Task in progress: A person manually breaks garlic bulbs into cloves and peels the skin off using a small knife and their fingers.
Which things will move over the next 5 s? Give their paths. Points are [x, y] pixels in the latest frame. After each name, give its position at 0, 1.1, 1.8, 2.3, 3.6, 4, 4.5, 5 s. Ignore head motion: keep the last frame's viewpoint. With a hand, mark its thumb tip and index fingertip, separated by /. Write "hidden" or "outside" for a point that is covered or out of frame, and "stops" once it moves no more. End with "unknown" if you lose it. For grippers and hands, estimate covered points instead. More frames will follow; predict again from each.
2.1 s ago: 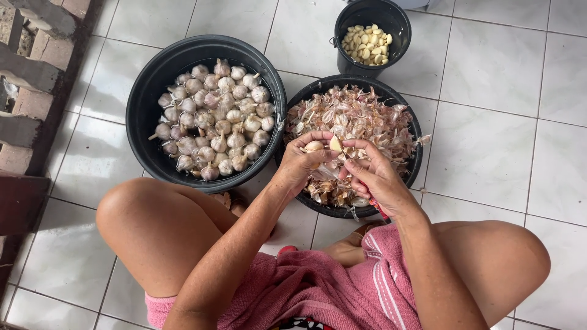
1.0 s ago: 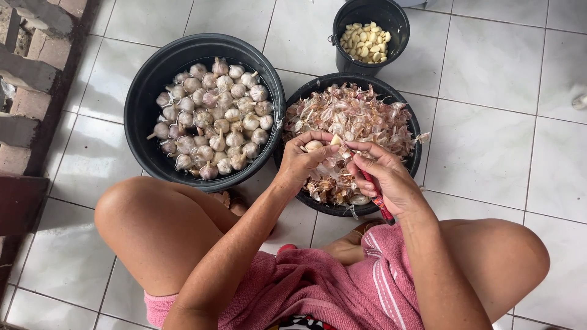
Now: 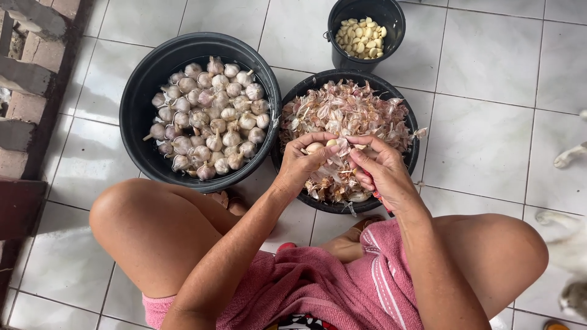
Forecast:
red utility knife: [377, 193] hidden [362, 149] [386, 166] [369, 195] [363, 181] [370, 195] [361, 183]
partial garlic bulb: [314, 148] [338, 103] [331, 145] [292, 133] [314, 151] [307, 148] [308, 154] [307, 146]
left hand: [338, 152]/[334, 140] [355, 107]/[354, 85] [344, 163]/[341, 134] [304, 137]/[299, 122] [337, 150]/[333, 145] [329, 139]/[329, 144] [322, 143]/[323, 130] [328, 144]/[326, 132]
right hand: [355, 149]/[348, 138] [376, 148]/[377, 137] [340, 155]/[344, 152] [396, 125]/[395, 127] [345, 149]/[340, 138] [349, 146]/[341, 138] [347, 151]/[345, 132] [348, 146]/[338, 135]

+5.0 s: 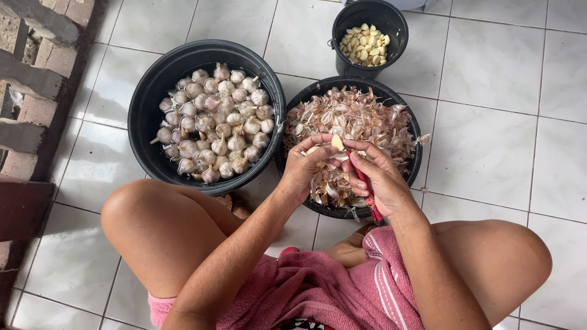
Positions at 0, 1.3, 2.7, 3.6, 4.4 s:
red utility knife: [369, 190] [380, 189] [365, 155] [367, 179] hidden
partial garlic bulb: [315, 152] [319, 155] [336, 151] [315, 153] [317, 157]
left hand: [336, 150]/[333, 138] [344, 155]/[345, 140] [346, 164]/[345, 140] [338, 151]/[334, 146] [339, 157]/[335, 151]
right hand: [356, 153]/[345, 142] [363, 149]/[356, 140] [345, 161]/[349, 155] [352, 149]/[350, 144] [346, 157]/[344, 143]

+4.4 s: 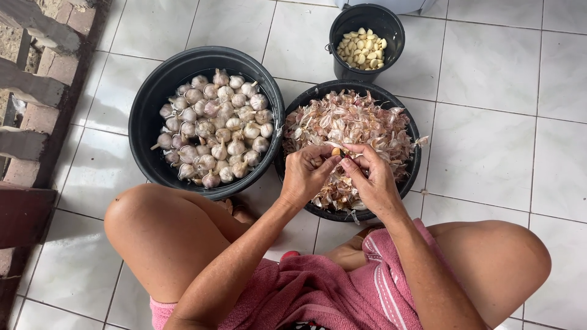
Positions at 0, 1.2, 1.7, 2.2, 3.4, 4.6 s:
red utility knife: hidden hidden [365, 188] [382, 202] hidden [377, 160]
partial garlic bulb: [317, 160] [307, 150] [313, 158] [315, 154] [347, 101] [330, 150]
left hand: [339, 160]/[336, 155] [330, 151]/[329, 141] [332, 149]/[334, 140] [338, 159]/[333, 149] [355, 105]/[356, 82] [347, 163]/[340, 141]
right hand: [346, 160]/[344, 146] [357, 157]/[354, 140] [355, 153]/[344, 145] [353, 158]/[348, 137] [374, 153]/[374, 141] [358, 155]/[358, 153]

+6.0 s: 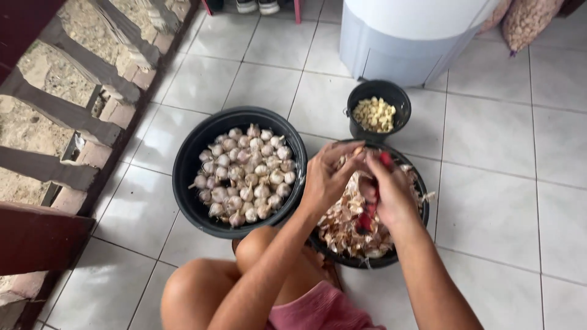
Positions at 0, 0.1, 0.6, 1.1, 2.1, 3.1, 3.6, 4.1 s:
red utility knife: [374, 191] [374, 190] [359, 177] [368, 188] [384, 210] [370, 210] [370, 218] [381, 216]
garlic clove: [359, 151] [352, 154] [351, 164] [352, 169] [340, 172] [345, 169] [344, 170] [356, 177]
left hand: [363, 158]/[363, 145] [351, 160]/[353, 148] [351, 173]/[354, 161] [348, 177]/[351, 168] [339, 179]/[339, 166] [345, 174]/[345, 161] [345, 179]/[342, 170] [356, 186]/[355, 172]
right hand: [370, 154]/[365, 156] [372, 159]/[364, 156] [358, 179]/[356, 160] [355, 179]/[353, 166] [372, 174]/[364, 165] [363, 181]/[354, 171] [359, 189]/[355, 171] [374, 181]/[366, 174]

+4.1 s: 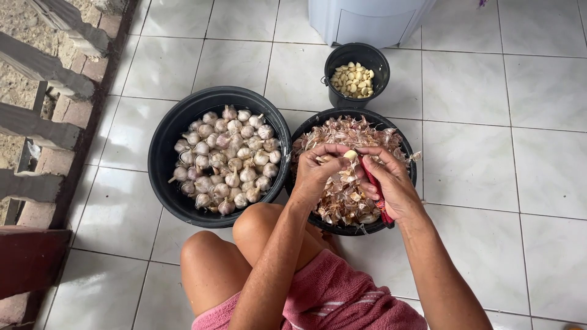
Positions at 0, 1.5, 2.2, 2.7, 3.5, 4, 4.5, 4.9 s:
red utility knife: [377, 191] [378, 195] [391, 150] [373, 160] [378, 154] [392, 172] [384, 188] [362, 165]
partial garlic bulb: [324, 159] [320, 160] [334, 159] [345, 159] [347, 164] [331, 159] [324, 159] [321, 158]
garlic clove: [349, 155] [362, 159] [365, 123] hidden hidden hidden hidden hidden
left hand: [351, 164]/[347, 151] [349, 159]/[343, 149] [337, 159]/[339, 150] [354, 170]/[351, 147] [355, 174]/[360, 146] [345, 164]/[350, 150] [349, 155]/[348, 150] [348, 153]/[347, 148]
right hand: [368, 157]/[358, 151] [382, 159]/[367, 150] [364, 125]/[375, 113] [354, 166]/[357, 158] [366, 155]/[365, 165] [385, 147]/[383, 141] [376, 157]/[366, 142] [362, 167]/[357, 146]

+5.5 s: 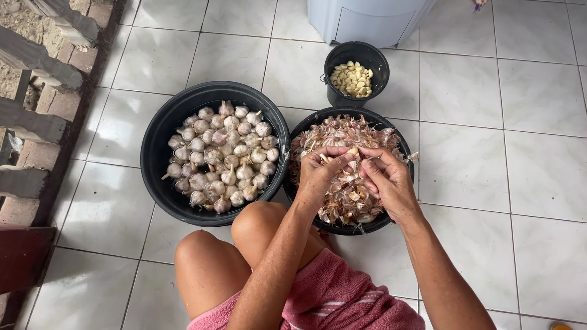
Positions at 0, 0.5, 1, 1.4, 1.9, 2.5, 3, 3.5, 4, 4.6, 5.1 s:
red utility knife: hidden hidden [381, 193] [380, 192] [381, 192] hidden hidden hidden hidden hidden [388, 214]
left hand: [351, 157]/[348, 152] [346, 152]/[347, 149] [350, 152]/[353, 148] [355, 156]/[352, 147] [348, 145]/[352, 146] [346, 150]/[346, 141] [351, 154]/[348, 144] [350, 153]/[348, 143] [350, 153]/[347, 144] [357, 159]/[357, 147] [349, 150]/[347, 140]
right hand: [368, 160]/[361, 149] [365, 158]/[357, 147] [378, 154]/[363, 147] [371, 159]/[360, 146] [378, 159]/[365, 148] [370, 168]/[362, 153] [364, 171]/[359, 154] [365, 170]/[359, 154] [366, 168]/[359, 157] [381, 155]/[374, 146] [365, 169]/[360, 151]

